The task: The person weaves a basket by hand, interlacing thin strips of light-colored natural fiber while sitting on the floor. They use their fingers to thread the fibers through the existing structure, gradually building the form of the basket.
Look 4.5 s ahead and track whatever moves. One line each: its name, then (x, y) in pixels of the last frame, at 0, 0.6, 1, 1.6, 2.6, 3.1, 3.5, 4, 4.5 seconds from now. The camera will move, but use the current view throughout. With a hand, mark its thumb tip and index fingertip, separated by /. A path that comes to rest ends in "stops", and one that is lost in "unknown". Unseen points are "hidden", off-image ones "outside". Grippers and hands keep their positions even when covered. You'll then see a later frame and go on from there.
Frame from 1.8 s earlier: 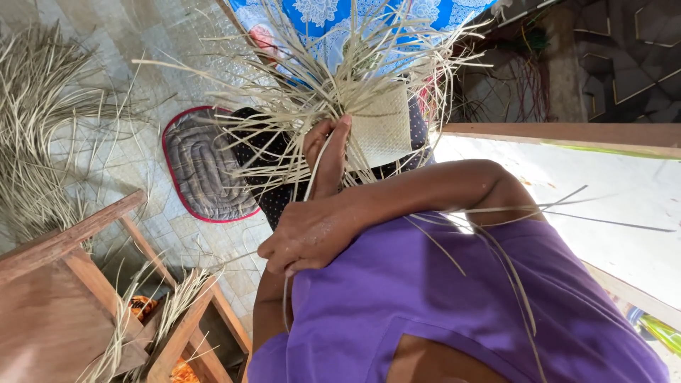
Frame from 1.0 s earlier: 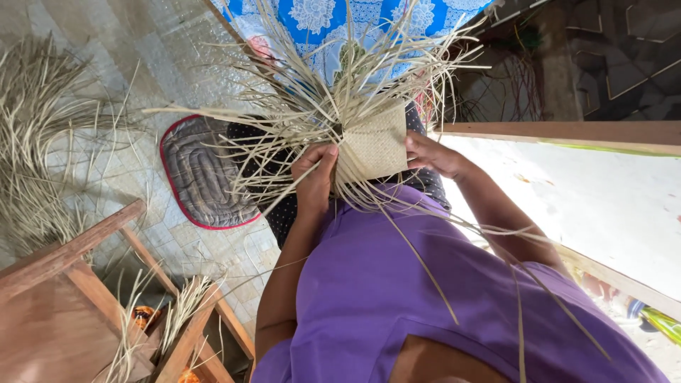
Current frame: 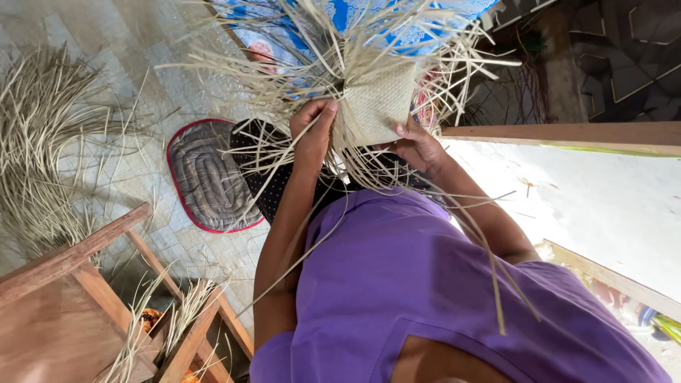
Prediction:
partly woven straw basket: (370, 100) (366, 101) (366, 96) (369, 103) (358, 110) (362, 112) (363, 116) (359, 106) (359, 107)
left hand: (333, 101)/(339, 103) (297, 158)/(300, 172) (329, 98)/(329, 96) (339, 118)/(341, 120) (325, 122)/(325, 131) (332, 120)/(334, 119) (332, 124)/(333, 125) (329, 124)/(329, 131) (330, 125)/(336, 127)
right hand: (396, 124)/(388, 100) (391, 116)/(378, 100) (399, 117)/(380, 109) (400, 120)/(387, 109) (349, 84)/(329, 80) (350, 95)/(317, 99) (352, 103)/(316, 103) (325, 116)/(324, 116) (335, 135)/(346, 144)

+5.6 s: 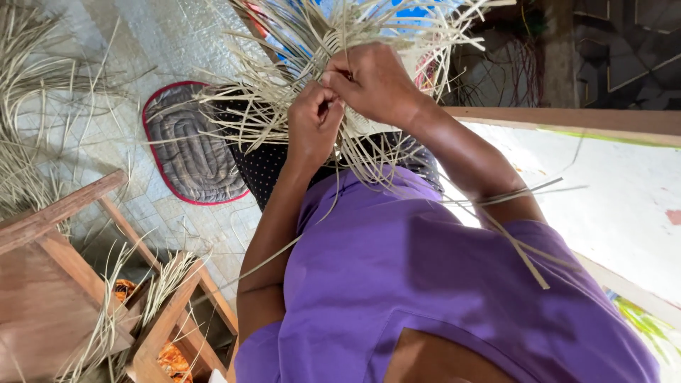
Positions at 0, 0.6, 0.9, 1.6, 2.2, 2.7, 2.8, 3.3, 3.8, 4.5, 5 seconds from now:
left hand: (339, 99)/(341, 107) (332, 102)/(338, 103) (334, 101)/(338, 108) (344, 98)/(342, 111) (336, 98)/(338, 98) (337, 102)/(329, 92) (341, 103)/(337, 95) (329, 89)/(327, 94) (330, 87)/(330, 101) (323, 86)/(318, 81) (331, 87)/(322, 86)
right hand: (326, 73)/(341, 91) (336, 90)/(340, 100) (348, 121)/(361, 130) (342, 84)/(344, 98) (330, 76)/(341, 77) (331, 75)/(336, 82) (332, 77)/(337, 81) (361, 126)/(371, 127) (368, 132)/(365, 152) (335, 77)/(318, 77) (331, 84)/(323, 76)

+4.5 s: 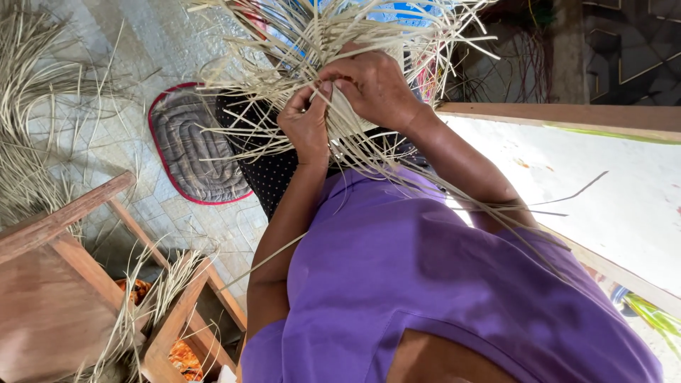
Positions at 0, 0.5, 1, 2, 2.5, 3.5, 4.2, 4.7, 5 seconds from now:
left hand: (328, 84)/(323, 79) (336, 85)/(327, 84) (344, 80)/(339, 104) (322, 102)/(332, 93) (304, 127)/(303, 125) (338, 112)/(340, 114) (334, 112)/(335, 123) (343, 118)/(346, 120) (341, 112)/(347, 115)
right hand: (340, 75)/(323, 76) (336, 82)/(328, 75) (283, 129)/(303, 133) (353, 98)/(397, 119) (343, 125)/(364, 143) (348, 116)/(355, 132) (330, 91)/(332, 97) (346, 132)/(351, 141) (362, 129)/(379, 146)

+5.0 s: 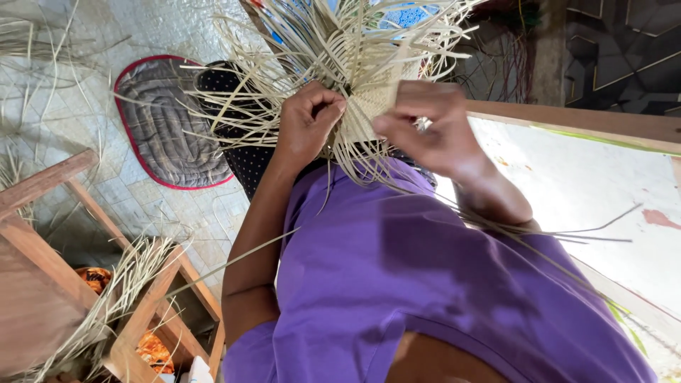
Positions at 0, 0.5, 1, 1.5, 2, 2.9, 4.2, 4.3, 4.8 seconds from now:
partly woven straw basket: (376, 83) (374, 84) (369, 83) (374, 80) (376, 82) (372, 94) (371, 98) stops
left hand: (341, 101)/(347, 105) (342, 97)/(340, 107) (333, 91)/(334, 91) (339, 96)/(339, 104) (342, 97)/(339, 112) (341, 98)/(338, 109) (343, 92)/(343, 97) (342, 93)/(344, 96) (338, 84)/(331, 103)
right hand: (371, 123)/(386, 141) (336, 75)/(338, 92) (325, 79)/(337, 81) (341, 115)/(367, 128) (357, 109)/(377, 126) (352, 62)/(351, 77) (379, 89)/(372, 88) (358, 84)/(355, 83) (272, 152)/(275, 159)

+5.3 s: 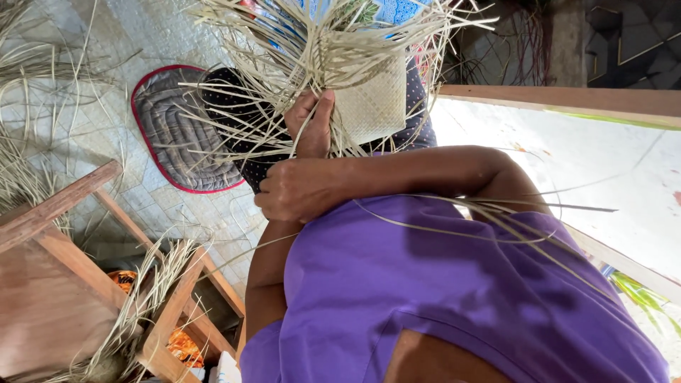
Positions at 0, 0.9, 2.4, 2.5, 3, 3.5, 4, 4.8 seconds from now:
partly woven straw basket: (364, 94) (358, 103) (334, 101) (334, 98) (335, 102) (341, 98) (339, 101) (337, 101)
left hand: (328, 93)/(331, 111) (268, 124)/(267, 120) (299, 123)/(304, 126) (298, 123)/(302, 130) (304, 130)/(308, 131) (313, 122)/(315, 125) (314, 122)/(317, 128) (308, 118)/(310, 129)
right hand: (270, 210)/(279, 207) (398, 70)/(381, 62) (294, 116)/(291, 103) (289, 111)/(296, 111) (311, 149)/(325, 153) (333, 138)/(341, 143) (307, 110)/(313, 124) (301, 103)/(305, 102)

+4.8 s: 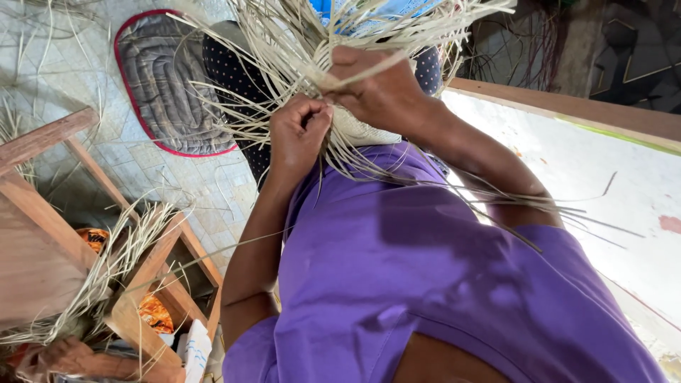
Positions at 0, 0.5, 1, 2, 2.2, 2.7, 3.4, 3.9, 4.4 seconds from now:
partly woven straw basket: (363, 96) (372, 92) (375, 85) (372, 98) (371, 99) (367, 99) (366, 98) (359, 97) (360, 89)
left hand: (328, 109)/(330, 121) (327, 99)/(328, 113) (339, 103)/(337, 116) (335, 99)/(330, 111) (335, 100)/(330, 114) (328, 98)/(326, 114) (335, 99)/(326, 115) (331, 90)/(333, 95) (302, 91)/(309, 86)
right hand: (324, 92)/(329, 92) (342, 148)/(365, 153) (349, 125)/(357, 138) (355, 99)/(350, 79) (342, 97)/(346, 86) (332, 99)/(338, 91) (511, 92)/(471, 122) (315, 83)/(325, 95) (243, 159)/(257, 165)

